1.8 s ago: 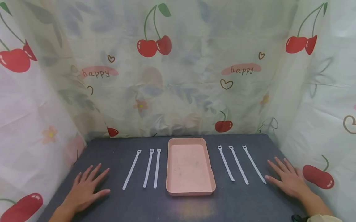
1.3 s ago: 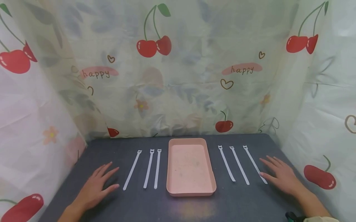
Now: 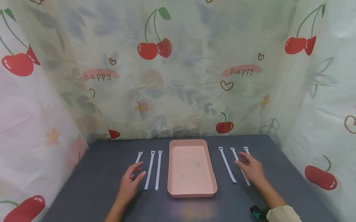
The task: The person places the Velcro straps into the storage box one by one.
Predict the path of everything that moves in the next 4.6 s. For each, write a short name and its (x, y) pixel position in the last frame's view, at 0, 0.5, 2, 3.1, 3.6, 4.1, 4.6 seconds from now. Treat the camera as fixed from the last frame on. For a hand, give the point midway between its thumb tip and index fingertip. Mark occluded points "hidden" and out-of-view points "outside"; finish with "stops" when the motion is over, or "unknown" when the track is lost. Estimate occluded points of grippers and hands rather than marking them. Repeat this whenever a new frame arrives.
white Velcro strap: (227, 165) (227, 165) (223, 162) (224, 166) (224, 167) (223, 166) (217, 159)
left hand: (146, 165) (161, 163) (171, 172) stops
right hand: (236, 155) (227, 155) (224, 156) (221, 157) (220, 158) (218, 156) (213, 149)

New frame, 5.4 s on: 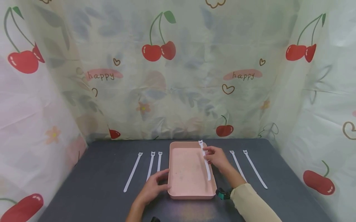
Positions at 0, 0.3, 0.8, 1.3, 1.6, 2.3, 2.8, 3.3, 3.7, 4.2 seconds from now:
white Velcro strap: (206, 160) (203, 160) (199, 161) (194, 162) (192, 163) (186, 164) (183, 163) (182, 164) (182, 168) (179, 167)
right hand: (203, 151) (200, 152) (196, 152) (192, 154) (190, 155) (185, 158) (182, 158) (181, 159) stops

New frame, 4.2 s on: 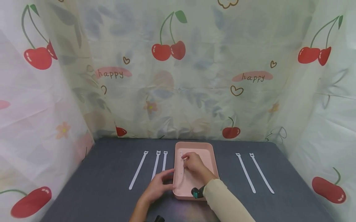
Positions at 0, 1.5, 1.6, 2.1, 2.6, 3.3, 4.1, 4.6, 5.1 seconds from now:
white Velcro strap: (184, 168) (182, 171) (182, 171) (182, 170) (183, 170) (185, 169) (191, 165) stops
right hand: (183, 160) (182, 162) (182, 163) (180, 161) (183, 165) (184, 164) (191, 159) (193, 161) (189, 163)

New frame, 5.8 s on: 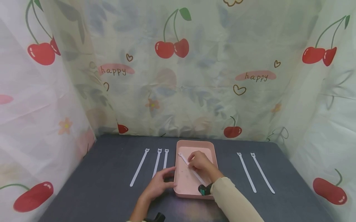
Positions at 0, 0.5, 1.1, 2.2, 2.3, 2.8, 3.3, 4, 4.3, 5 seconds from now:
white Velcro strap: (191, 168) (192, 171) (188, 168) (182, 169) stops
right hand: (188, 162) (189, 164) (187, 163) (184, 159) (184, 159) (179, 159) (182, 156) (192, 149) (198, 148) (218, 153)

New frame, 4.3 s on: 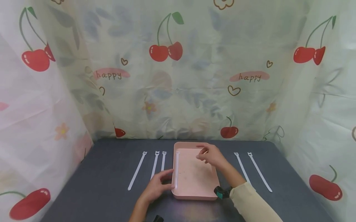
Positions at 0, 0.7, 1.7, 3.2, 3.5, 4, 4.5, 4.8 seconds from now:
white Velcro strap: (244, 171) (244, 171) (244, 171) (242, 173) (240, 174) (236, 173) (229, 169) (224, 168)
right hand: (195, 149) (216, 153) (239, 160) (235, 162) (233, 161) (228, 158) (222, 154) (217, 152)

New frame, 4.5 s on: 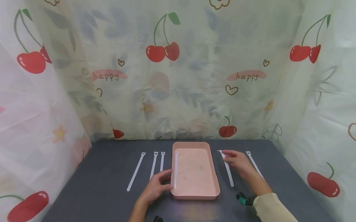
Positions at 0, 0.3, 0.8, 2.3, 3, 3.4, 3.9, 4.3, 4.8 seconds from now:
white Velcro strap: (228, 168) (222, 167) (213, 163) (193, 167) (192, 169) (191, 170) (189, 170) (187, 170) (185, 170)
right hand: (221, 153) (216, 151) (208, 147) (192, 152) (191, 159) (191, 159) (190, 160) (188, 160) (186, 160)

